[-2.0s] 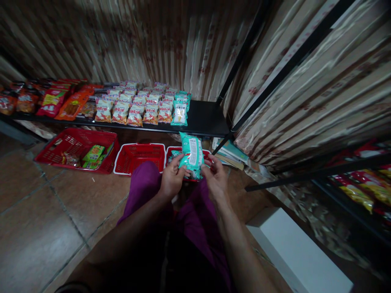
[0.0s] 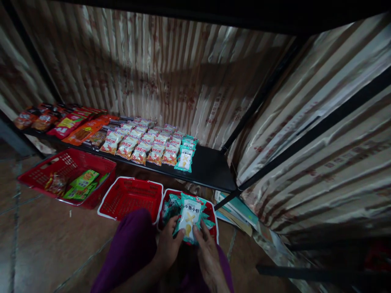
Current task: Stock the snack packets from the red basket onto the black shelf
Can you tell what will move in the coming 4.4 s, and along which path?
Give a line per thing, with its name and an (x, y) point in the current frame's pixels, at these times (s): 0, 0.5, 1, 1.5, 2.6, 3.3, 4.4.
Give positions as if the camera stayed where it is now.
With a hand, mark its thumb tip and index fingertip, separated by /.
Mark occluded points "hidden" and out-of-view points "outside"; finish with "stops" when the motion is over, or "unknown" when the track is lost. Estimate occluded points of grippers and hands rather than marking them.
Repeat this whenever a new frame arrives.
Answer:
teal and white snack packet: (190, 218) (183, 211) (191, 189) (209, 161) (209, 145) (206, 142) (204, 141)
left hand: (185, 229)/(180, 218) (180, 227)/(180, 216) (187, 210)/(185, 200) (203, 182)/(201, 173) (205, 158)/(204, 151) stops
right hand: (196, 226)/(198, 216) (192, 222)/(198, 216) (197, 209)/(202, 204) unknown

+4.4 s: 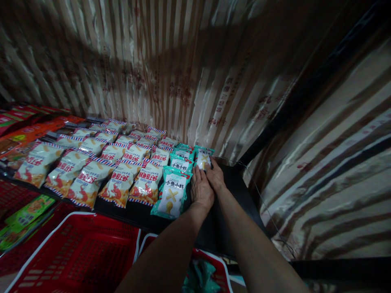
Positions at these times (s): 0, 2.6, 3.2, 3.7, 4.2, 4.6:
teal and white snack packet: (203, 160) (199, 177) stops
left hand: (203, 181)/(202, 170) outside unknown
right hand: (207, 163)/(209, 157) outside unknown

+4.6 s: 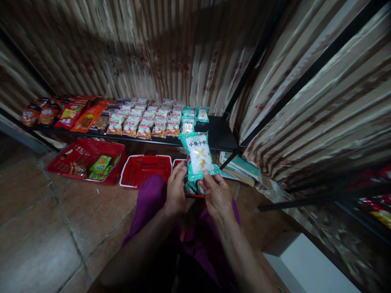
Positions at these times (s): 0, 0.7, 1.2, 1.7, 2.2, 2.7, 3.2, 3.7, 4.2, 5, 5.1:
teal and white snack packet: (199, 155) (195, 165) (199, 169) (198, 176) (199, 180) (198, 180) (210, 174) (207, 174) (201, 174) stops
left hand: (187, 167)/(186, 162) (186, 153)/(187, 153) (185, 152)/(180, 155) (189, 157)/(183, 159) (200, 156)/(198, 158) (196, 151)/(192, 157) (195, 157)/(193, 157) (208, 172)/(205, 170) (201, 171)/(199, 170) stops
right hand: (204, 172)/(208, 175) (206, 176)/(208, 182) (215, 181)/(217, 184) (210, 183)/(207, 172) (207, 185)/(207, 175) (211, 185)/(209, 177) (222, 179)/(218, 173) (218, 180)/(216, 175) (214, 181)/(216, 172) (206, 186)/(204, 172) (205, 186)/(204, 172)

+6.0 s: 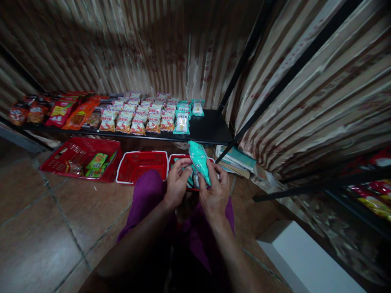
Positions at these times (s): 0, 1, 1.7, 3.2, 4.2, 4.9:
teal and white snack packet: (199, 163) (194, 171) (192, 175) (191, 172) (188, 164) (188, 164)
left hand: (192, 166)/(192, 163) (193, 169)/(192, 162) (189, 158)/(188, 160) (186, 158)/(188, 160) (185, 163)/(186, 165) (188, 166)/(184, 163)
right hand: (203, 175)/(208, 159) (207, 155)/(206, 155) (202, 159)/(204, 162) (199, 165)/(197, 161) (198, 171)/(200, 170) (197, 177)/(196, 159)

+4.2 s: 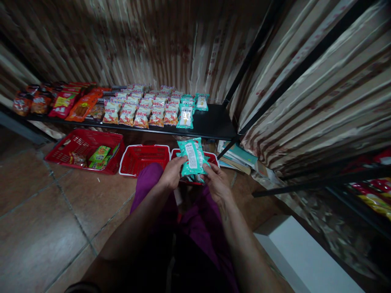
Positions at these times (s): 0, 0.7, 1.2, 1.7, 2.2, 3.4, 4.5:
teal and white snack packet: (192, 157) (193, 157) (197, 158) (196, 157) (202, 155) (209, 138) (212, 119)
left hand: (189, 156)/(190, 158) (192, 158)/(188, 156) (194, 164)/(193, 156) (192, 166)/(197, 155) (197, 165)/(188, 155) (202, 142)/(199, 141) (203, 128)/(203, 122)
right hand: (202, 164)/(203, 163) (201, 169)/(200, 152) (202, 167)/(200, 157) (199, 166)/(198, 159) (206, 165)/(206, 161) (210, 146)/(211, 145) (213, 127)/(216, 126)

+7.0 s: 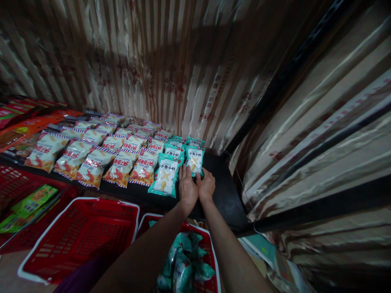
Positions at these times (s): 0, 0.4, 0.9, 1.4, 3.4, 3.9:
left hand: (194, 175)/(189, 166) (193, 175)/(190, 166) (193, 177)/(190, 166) (194, 183)/(196, 170) (157, 283)/(155, 273) outside
right hand: (198, 174)/(201, 168) (198, 174)/(201, 169) (198, 175)/(203, 168) (205, 175)/(205, 165) (178, 268)/(190, 255) (179, 274)/(186, 261)

